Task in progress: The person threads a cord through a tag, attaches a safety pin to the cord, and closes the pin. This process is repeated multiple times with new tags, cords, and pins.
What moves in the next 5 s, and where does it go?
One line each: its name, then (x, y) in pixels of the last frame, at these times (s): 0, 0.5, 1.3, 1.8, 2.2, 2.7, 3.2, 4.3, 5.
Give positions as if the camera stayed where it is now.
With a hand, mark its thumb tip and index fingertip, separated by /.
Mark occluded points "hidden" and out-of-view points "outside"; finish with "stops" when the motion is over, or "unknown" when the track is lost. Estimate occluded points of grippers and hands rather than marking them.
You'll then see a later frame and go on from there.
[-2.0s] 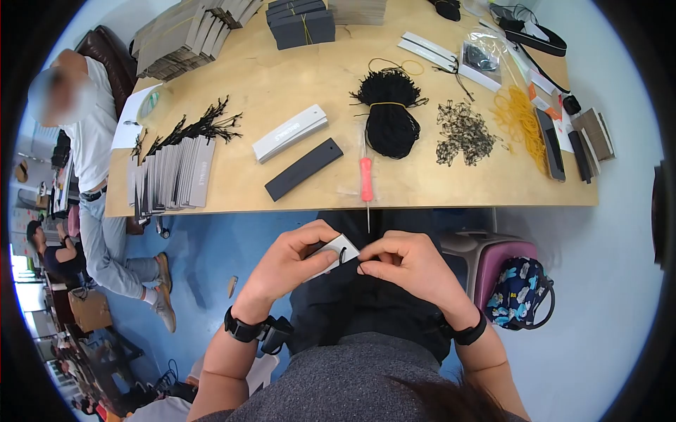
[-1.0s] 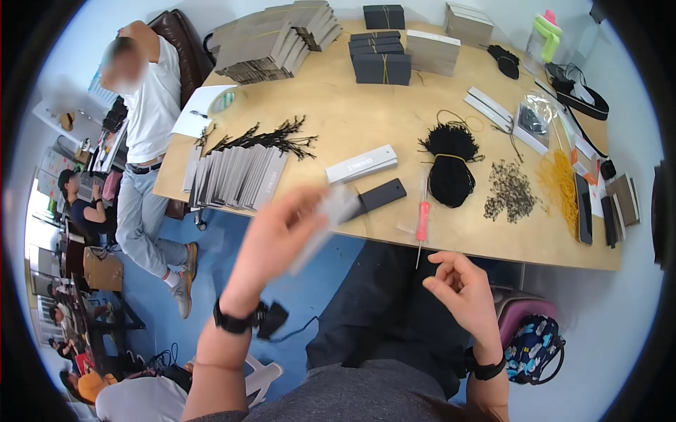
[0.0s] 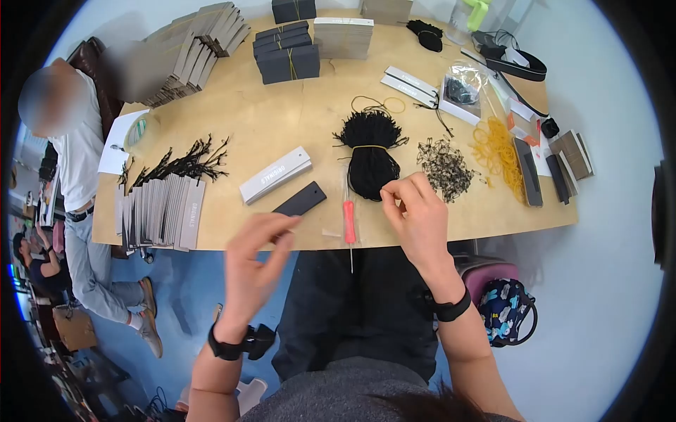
black cord: (387, 194) (358, 232) (370, 272) (356, 271) (368, 259) (362, 264) (361, 266) (358, 277) (362, 276)
small safety pin: hidden hidden hidden (439, 207) (389, 253) (371, 265) (361, 267) (349, 279) hidden
left hand: (289, 237)/(295, 219) (358, 217)/(375, 222) (363, 271)/(368, 270) (353, 271)/(356, 270) (362, 259)/(366, 256) (356, 264)/(361, 260) (355, 264)/(359, 263) (336, 278)/(343, 272) (357, 277)/(360, 271)
right hand: (386, 196)/(389, 193) (359, 310)/(357, 306) (378, 276)/(383, 267) (437, 208)/(440, 208) (392, 253)/(386, 264) (375, 262)/(371, 276) (374, 271)/(379, 258) (379, 279)/(387, 273) (365, 282)/(375, 269)

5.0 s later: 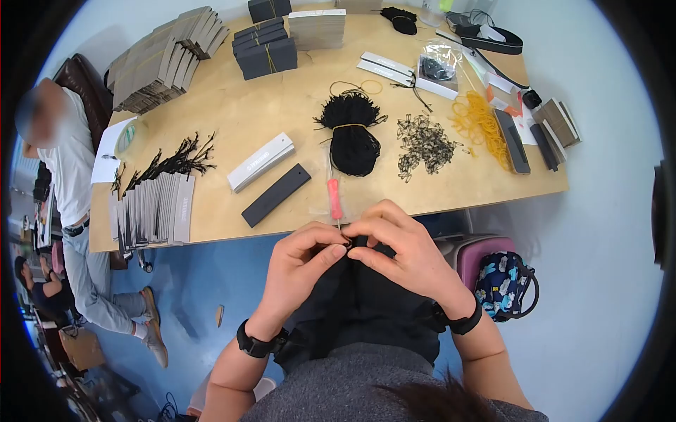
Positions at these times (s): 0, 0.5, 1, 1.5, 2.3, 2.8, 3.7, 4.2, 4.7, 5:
light grey tag: (260, 160) (260, 160) (260, 160) (260, 160) (260, 160) (260, 160) (283, 179) (285, 180) (305, 224) (328, 252)
black tag: (276, 195) (276, 195) (276, 195) (276, 195) (276, 195) (276, 195) (276, 195) (298, 180) (326, 214) hidden
black cord: (349, 245) (346, 251) (341, 250) (340, 241) (357, 239) (350, 236) (357, 248) (359, 259) (369, 259) (356, 254)
left hand: (344, 247)/(346, 240) (337, 254)/(342, 249) (336, 253)/(335, 250) (335, 244)/(338, 242) (332, 250)/(339, 243) (342, 235)/(345, 228) (289, 191)/(279, 170) (287, 188)/(281, 172) (306, 232)/(301, 207) (332, 266)/(328, 239)
right hand: (351, 251)/(360, 237) (356, 252)/(354, 242) (350, 254)/(353, 246) (350, 247)/(353, 238) (379, 239)/(384, 231) (357, 245)/(348, 220) (369, 253)/(372, 250) (371, 265)/(373, 264) (380, 264)/(382, 262) (372, 264)/(373, 261)

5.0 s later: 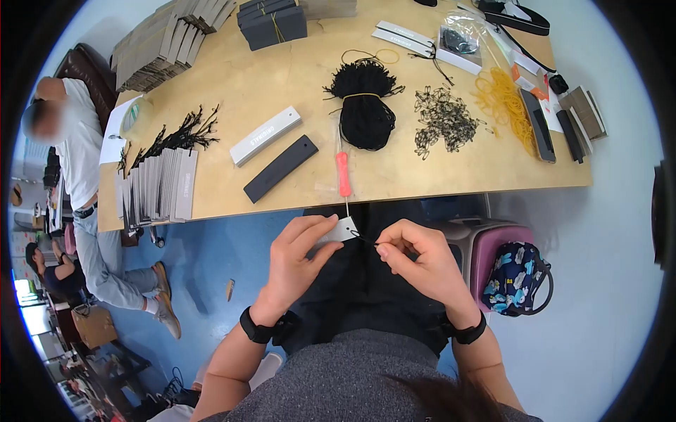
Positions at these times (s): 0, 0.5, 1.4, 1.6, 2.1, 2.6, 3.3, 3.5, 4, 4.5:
light grey tag: (334, 232) (336, 228) (338, 219) (341, 227) (329, 252) (314, 251) (317, 255) (323, 260) (172, 138) (187, 173)
black cord: (363, 237) (343, 227) (351, 226) (363, 234) (347, 253) (336, 248) (367, 231) (391, 221) (189, 115) hidden
left hand: (338, 247)/(334, 219) (342, 239)/(338, 210) (339, 224)/(344, 210) (339, 230)/(347, 217) (327, 259)/(340, 242) (321, 252)/(328, 239) (321, 255)/(332, 235) (325, 268)/(337, 241) (175, 141)/(170, 115) (189, 179)/(179, 149)
right hand: (380, 249)/(382, 246) (359, 231)/(365, 223) (363, 238)/(364, 242) (372, 239)/(373, 243) (370, 232)/(363, 221) (362, 253)/(371, 271) (397, 224)/(398, 224) (437, 201)/(428, 202) (373, 232)/(354, 212) (384, 144)/(385, 134)

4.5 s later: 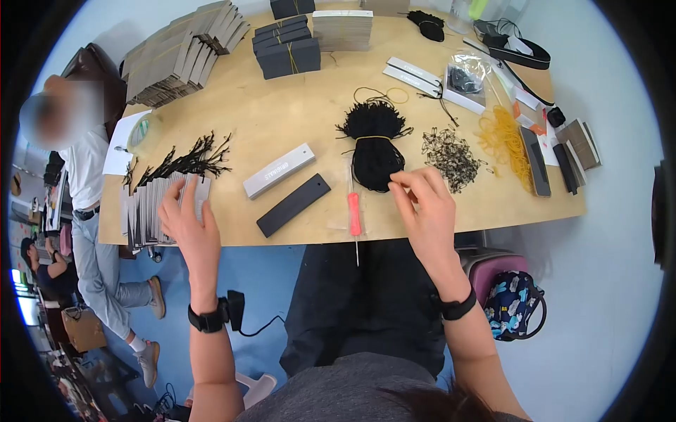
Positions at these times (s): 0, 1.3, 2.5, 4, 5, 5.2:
black cord: (390, 181) (374, 243) (363, 259) (367, 249) stops
left hand: (201, 207)/(193, 177) (367, 241)/(376, 241) (361, 262)/(361, 259) (360, 253)/(361, 248) stops
right hand: (395, 188)/(396, 179) (393, 263)/(400, 248) (439, 207)/(442, 204) (387, 243)/(381, 261) (382, 250)/(378, 269) (386, 257)/(391, 247)

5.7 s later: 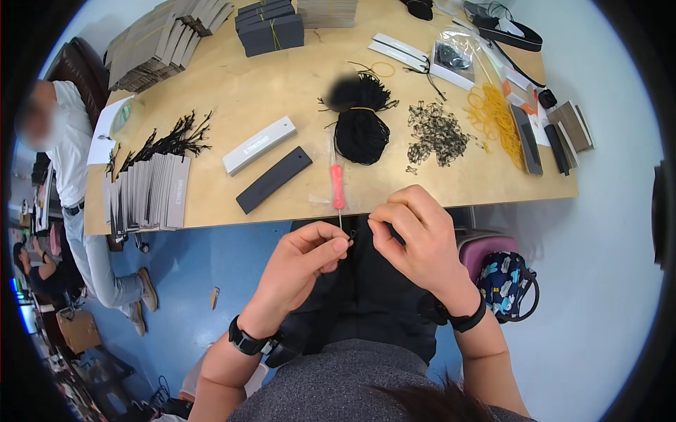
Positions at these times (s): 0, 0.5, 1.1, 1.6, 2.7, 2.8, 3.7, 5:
light grey tag: (259, 143) (259, 143) (259, 143) (259, 143) (259, 143) (259, 143) (259, 143) (274, 157)
black cord: (354, 236) (359, 242) (359, 252) (354, 248) (349, 237) (349, 236) (366, 228) (367, 246)
left hand: (338, 239)/(346, 234) (347, 242)/(352, 232) (348, 245)/(357, 247) (348, 244)/(355, 245) (345, 238)/(348, 233) (344, 238)/(348, 233) (315, 239)/(321, 235) (275, 167)/(266, 147)
right hand: (374, 227)/(382, 219) (364, 250)/(371, 239) (366, 252)/(364, 239) (371, 246)/(367, 230) (361, 244)/(365, 235) (361, 242)/(364, 233) (406, 231)/(415, 225) (380, 249)/(383, 244)

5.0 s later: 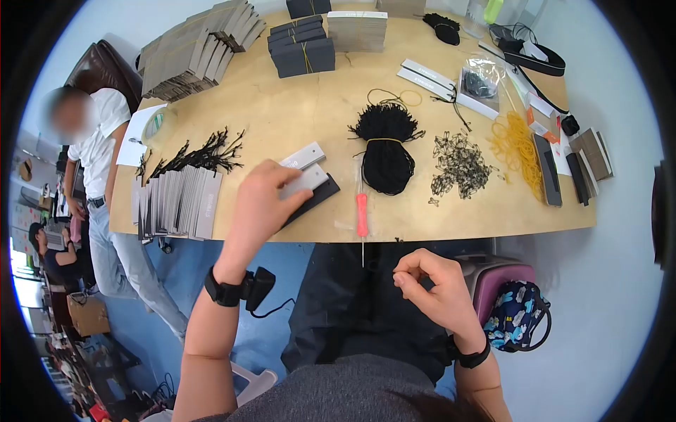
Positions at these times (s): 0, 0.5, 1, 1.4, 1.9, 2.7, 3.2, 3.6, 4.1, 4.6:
light grey tag: (303, 181) (312, 191) (329, 233) (353, 270) (352, 269) (353, 279) (354, 290) (343, 292) (342, 283) (345, 310)
black tag: (313, 197) (331, 193) (358, 229) hidden hidden hidden hidden hidden hidden hidden
black cord: (384, 273) (386, 283) (383, 265) (358, 269) (388, 271) (366, 279) (367, 284) (360, 293) (355, 287) (401, 272)
left hand: (304, 192)/(296, 172) (313, 198)/(307, 180) (324, 245)/(323, 217) (354, 282)/(354, 257) (349, 270)/(353, 259) (351, 278)/(358, 270) (348, 292)/(357, 281) (347, 291)/(355, 280) (347, 283)/(354, 268) (339, 315)/(358, 285)
right hand: (397, 277)/(400, 272) (399, 287)/(400, 283) (395, 276)/(396, 269) (373, 280)/(377, 272) (402, 273)/(403, 270) (370, 288)/(374, 287) (373, 272)/(371, 276) (420, 276)/(413, 300) (356, 299)/(357, 281) (439, 241)/(438, 250)

